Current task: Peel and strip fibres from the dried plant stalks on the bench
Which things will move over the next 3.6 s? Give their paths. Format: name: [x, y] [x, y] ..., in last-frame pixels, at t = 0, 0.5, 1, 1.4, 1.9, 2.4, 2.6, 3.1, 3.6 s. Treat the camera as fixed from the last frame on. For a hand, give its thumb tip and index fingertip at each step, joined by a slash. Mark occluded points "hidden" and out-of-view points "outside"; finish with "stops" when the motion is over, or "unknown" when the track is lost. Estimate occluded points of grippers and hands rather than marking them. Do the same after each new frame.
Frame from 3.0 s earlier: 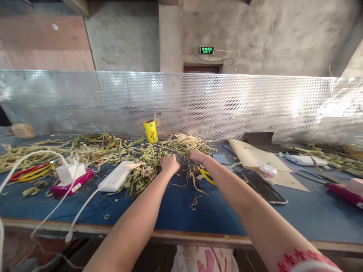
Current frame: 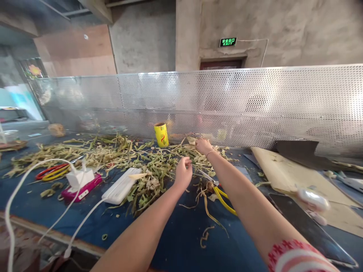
thin dried plant stalk: [191, 162] [193, 164] [192, 163] [192, 164] [195, 165] [194, 161] [198, 160] [208, 166] [210, 163]
bunch of pale stripped fibres: [196, 148] [196, 148] [196, 148] [199, 141] [203, 141] [203, 143] [205, 148] stops
left hand: [189, 166]/[190, 159] [190, 165]/[191, 161] [188, 166]/[191, 162] [189, 165]/[191, 161] [192, 167]/[195, 163] [190, 164]/[193, 159] [193, 165]/[193, 153] [195, 166]/[194, 167] [197, 166]/[201, 167]
right hand: [196, 145]/[195, 146] [203, 142]/[198, 140] unknown

